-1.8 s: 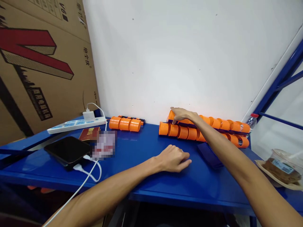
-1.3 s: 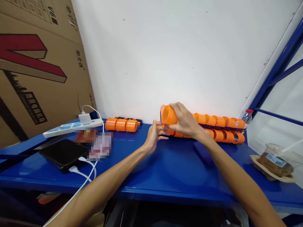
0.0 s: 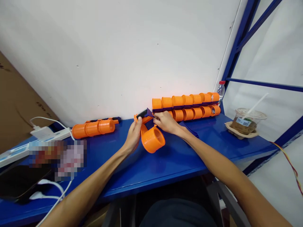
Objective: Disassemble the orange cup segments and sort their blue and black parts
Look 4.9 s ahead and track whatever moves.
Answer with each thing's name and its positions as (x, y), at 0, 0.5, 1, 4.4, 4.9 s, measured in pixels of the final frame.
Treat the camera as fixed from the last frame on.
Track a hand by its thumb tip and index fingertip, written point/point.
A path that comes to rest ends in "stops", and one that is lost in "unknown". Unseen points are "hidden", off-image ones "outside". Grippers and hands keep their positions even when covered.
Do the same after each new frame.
orange cup segment with black clip: (151, 135) (144, 135) (147, 136) (77, 117) (77, 117)
orange cup segment with black clip: hidden hidden hidden (132, 125) (146, 131)
dark blue sheet: (150, 114) (186, 128) stops
left hand: (141, 115)/(147, 117) (136, 113)/(144, 118) (139, 114)/(147, 120) (127, 113)/(132, 119) (138, 111)/(146, 113)
right hand: (154, 119)/(155, 124) (186, 117)/(186, 120) (181, 115)/(182, 117) (134, 134)/(125, 127) (149, 118)/(150, 123)

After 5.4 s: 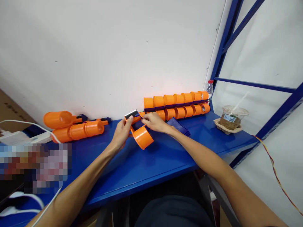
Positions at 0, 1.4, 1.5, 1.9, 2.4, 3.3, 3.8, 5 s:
orange cup segment with black clip: (141, 133) (135, 132) (135, 132) (135, 130) (134, 131) (70, 115) (70, 116) (74, 117)
orange cup segment with black clip: (142, 117) (142, 117) (142, 117) (142, 117) (142, 117) (142, 117) (142, 117) (131, 125)
dark blue sheet: (138, 124) (178, 127) stops
left hand: (135, 115)/(138, 117) (128, 115)/(136, 116) (128, 115)/(135, 116) (128, 114)/(136, 117) (126, 113)/(133, 117) unknown
right hand: (142, 120)/(145, 126) (177, 114)/(175, 115) (176, 115)/(175, 115) (150, 133)/(136, 117) (144, 138)/(129, 127) (75, 123)/(78, 112) (78, 115)/(83, 107) (132, 129)/(123, 122)

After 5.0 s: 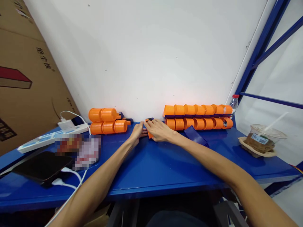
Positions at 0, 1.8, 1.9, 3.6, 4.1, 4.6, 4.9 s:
orange cup segment with black clip: (151, 129) (148, 136) (151, 138) (152, 137) (152, 132) (135, 120) (132, 125)
dark blue sheet: hidden (193, 131) (198, 135) stops
left hand: (144, 121)/(147, 125) (146, 119)/(154, 124) (150, 118)/(155, 125) (149, 120)/(154, 123) (146, 117)/(151, 122) (163, 140)/(163, 143) (161, 141)/(162, 139)
right hand: (151, 133)/(145, 125) (191, 121)/(190, 125) (197, 124)/(196, 127) unknown

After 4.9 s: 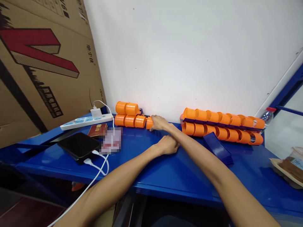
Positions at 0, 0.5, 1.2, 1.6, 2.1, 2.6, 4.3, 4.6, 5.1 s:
orange cup segment with black clip: (189, 113) (189, 113) (187, 113) (174, 129) (176, 136) (178, 143) (172, 135) stops
dark blue sheet: hidden hidden hidden hidden hidden (179, 134) (217, 146) stops
left hand: (178, 144)/(179, 143) (178, 145)/(179, 147) (180, 143)/(175, 145) (166, 118)/(173, 125) unknown
right hand: (151, 131)/(151, 120) (148, 129)/(151, 116) (189, 120)/(187, 110) (178, 136)/(172, 122) (187, 126)/(186, 133) (183, 133)/(183, 138) (218, 134)/(215, 135) (216, 134)/(213, 134) (215, 132)/(215, 133)

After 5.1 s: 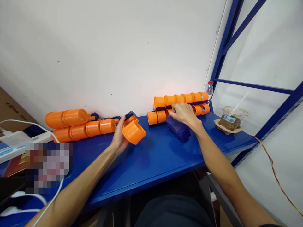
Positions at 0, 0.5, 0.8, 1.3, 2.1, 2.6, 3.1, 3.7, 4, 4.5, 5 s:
orange cup segment with black clip: (134, 130) (134, 130) (135, 130) (138, 130) (99, 109) (87, 113) (92, 114) stops
orange cup segment with black clip: (159, 102) (159, 102) (159, 102) (159, 102) (159, 102) (159, 102) (159, 102) (155, 101) (136, 121) (137, 132) (144, 135)
stack of dark blue sheets: (178, 129) (175, 125) (197, 122) (200, 123) stops
left hand: (125, 117)/(134, 118) (126, 117)/(134, 116) (126, 117)/(133, 115) (129, 116)/(136, 118) (150, 131)/(148, 134) (148, 134)/(150, 132) (140, 126)/(140, 127) (135, 122)/(136, 123) (125, 115)/(134, 121) (133, 116)/(140, 118) unknown
right hand: (172, 113)/(174, 113) (179, 135)/(180, 128) (197, 131)/(200, 125) (163, 140)/(155, 125) (100, 118)/(99, 105) (88, 122)/(88, 109) (137, 108)/(133, 104) (158, 106)/(152, 96) (141, 125)/(129, 116) (145, 119)/(148, 124) (146, 124)/(149, 129)

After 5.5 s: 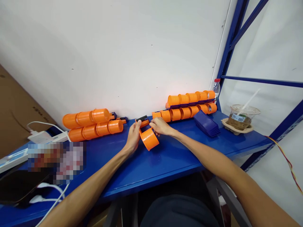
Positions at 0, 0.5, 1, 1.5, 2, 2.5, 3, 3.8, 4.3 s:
orange cup segment with black clip: (148, 136) (138, 127) (141, 132) (140, 130) (129, 119) (125, 123) stops
orange cup segment with black clip: (173, 100) (173, 100) (173, 100) (173, 100) (173, 100) (173, 100) (173, 100) (157, 101) (140, 132)
dark blue sheet: (146, 128) (162, 141) (173, 138) stops
left hand: (142, 119)/(143, 125) (130, 115)/(142, 118) (136, 118)/(145, 119) (134, 116)/(141, 122) (151, 135)/(150, 139) (152, 135)/(154, 135) (151, 134)/(151, 141) (142, 118)/(146, 124) (137, 116)/(144, 117)
right hand: (150, 125)/(152, 130) (160, 134)/(164, 138) (160, 117)/(160, 120) (149, 140)/(133, 128) (132, 126)/(129, 115) (128, 130)/(125, 119) (146, 103)/(143, 97) (163, 106)/(153, 91) (143, 126)/(140, 120)

